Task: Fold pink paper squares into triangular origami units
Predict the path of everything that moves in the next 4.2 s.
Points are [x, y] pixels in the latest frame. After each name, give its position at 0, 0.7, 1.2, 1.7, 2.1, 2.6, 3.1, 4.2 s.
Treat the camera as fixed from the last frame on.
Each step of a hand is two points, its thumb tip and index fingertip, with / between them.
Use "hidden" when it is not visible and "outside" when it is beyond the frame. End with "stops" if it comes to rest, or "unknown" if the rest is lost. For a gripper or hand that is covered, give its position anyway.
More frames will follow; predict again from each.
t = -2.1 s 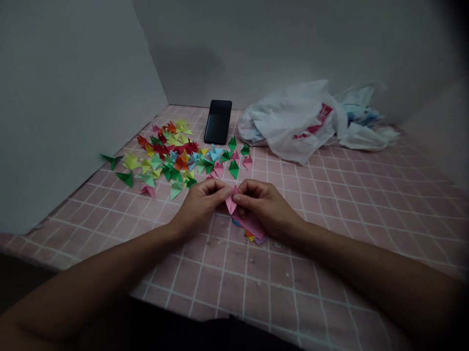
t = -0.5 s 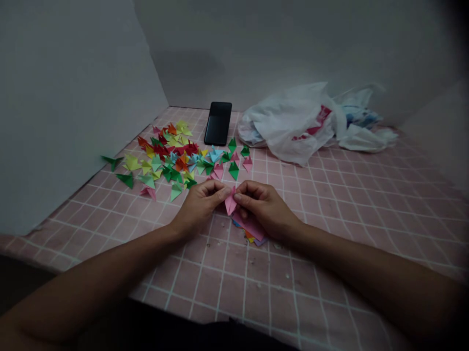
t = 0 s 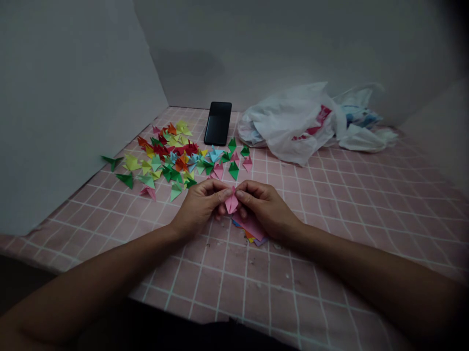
left hand: [236, 190]/[229, 194] [235, 191]/[228, 199] [236, 207]/[232, 197] [231, 200]/[231, 194] [234, 188]/[230, 197] [236, 191]/[231, 198] [234, 191]/[231, 198] [233, 196]/[232, 198]

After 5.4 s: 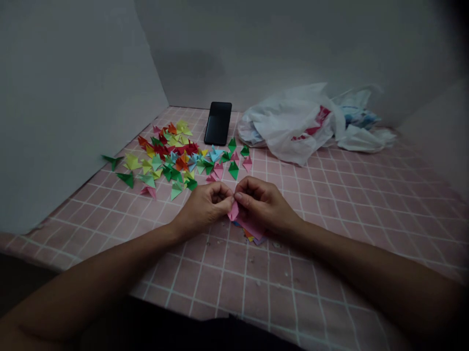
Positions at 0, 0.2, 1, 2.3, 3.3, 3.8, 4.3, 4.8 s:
pink folded origami paper: [234, 210] [234, 212] [229, 198] [233, 190] [241, 187] [234, 183] [235, 186] [234, 188]
left hand: [235, 200]/[232, 204] [235, 202]/[233, 205] [229, 187]/[224, 190] [229, 184]/[229, 183] [238, 192]/[237, 191] [229, 185]/[221, 178] [235, 194]/[230, 184] [236, 194]/[229, 190]
right hand: [234, 196]/[239, 199] [235, 198]/[239, 202] [236, 189]/[242, 198] [242, 194]/[238, 193] [238, 190]/[242, 186] [244, 181]/[245, 172] [236, 194]/[239, 193] [235, 196]/[241, 193]

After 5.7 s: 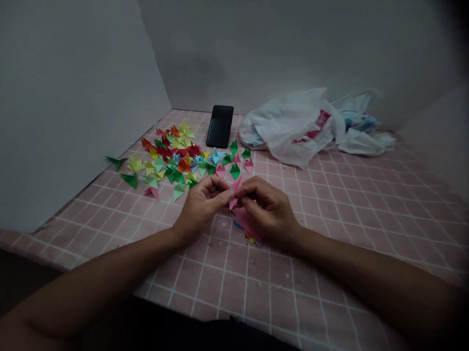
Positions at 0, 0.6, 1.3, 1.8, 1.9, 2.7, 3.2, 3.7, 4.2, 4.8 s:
pink folded origami paper: [235, 193] [238, 197] [239, 193] [233, 202] [233, 203] [239, 198] [237, 199] [238, 191] [239, 192] [239, 197]
left hand: [236, 192]/[227, 191] [245, 199]/[236, 209] [244, 197]/[234, 205] [238, 189]/[234, 205] [238, 191]/[235, 205] [245, 198]/[238, 207] [244, 199]/[236, 206] [241, 193]/[231, 203] [239, 191]/[229, 201] [241, 199]/[238, 199]
right hand: [243, 200]/[238, 202] [241, 186]/[246, 201] [245, 183]/[247, 194] [238, 193]/[241, 200] [238, 193]/[243, 201] [241, 187]/[246, 202] [237, 191]/[245, 201] [242, 182]/[246, 196] [240, 185]/[250, 200] [238, 186]/[250, 206]

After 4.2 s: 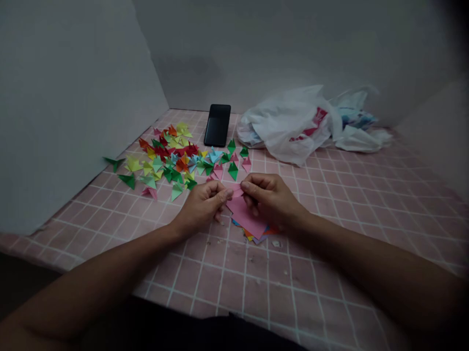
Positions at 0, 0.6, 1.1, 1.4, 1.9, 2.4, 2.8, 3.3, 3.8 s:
pink folded origami paper: [236, 191] [236, 195] [234, 194] [236, 190] [235, 188] [233, 202] [239, 198] [231, 184] [232, 183]
left hand: [236, 190]/[227, 200] [238, 197]/[236, 198] [241, 196]/[234, 202] [240, 195]/[231, 205] [236, 195]/[232, 203] [232, 194]/[230, 198] [233, 195]/[234, 198] [236, 193]/[234, 209] [236, 192]/[234, 210]
right hand: [237, 184]/[247, 198] [235, 184]/[247, 205] [235, 188]/[241, 196] [234, 192]/[241, 199] [237, 192]/[239, 193] [243, 203]/[239, 209] [244, 199]/[240, 203] [237, 190]/[237, 191] [236, 189]/[238, 193]

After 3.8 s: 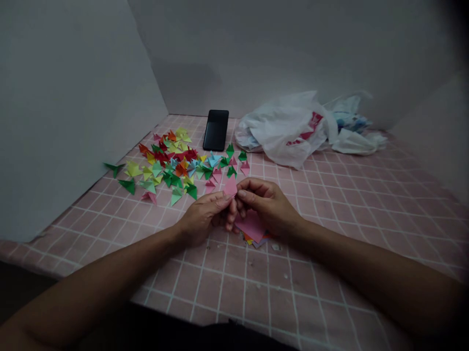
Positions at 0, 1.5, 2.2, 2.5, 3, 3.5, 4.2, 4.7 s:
pink folded origami paper: [231, 187] [233, 190] [234, 192] [235, 192] [234, 193] stops
left hand: [235, 196]/[234, 214] [234, 196]/[231, 218] [240, 200]/[233, 215] [232, 196]/[229, 199] [225, 196]/[225, 202] [229, 200]/[229, 202] [232, 201]/[230, 200] [237, 200]/[230, 206]

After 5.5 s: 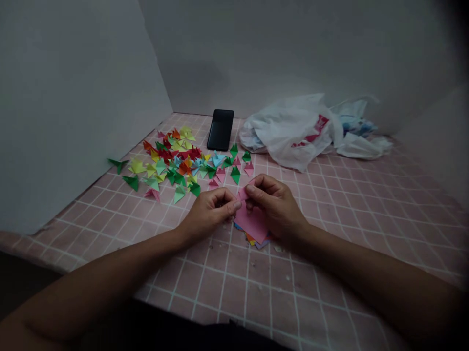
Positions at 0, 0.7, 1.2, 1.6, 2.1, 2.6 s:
left hand: [244, 204]/[236, 211] [242, 201]/[231, 217] [242, 201]/[233, 212] [244, 203]/[235, 211] [239, 198]/[231, 209] [240, 190]/[232, 200]
right hand: [245, 187]/[250, 194] [240, 193]/[246, 200] [246, 186]/[248, 204] [241, 189]/[246, 202] [243, 186]/[250, 198] [236, 190]/[244, 201]

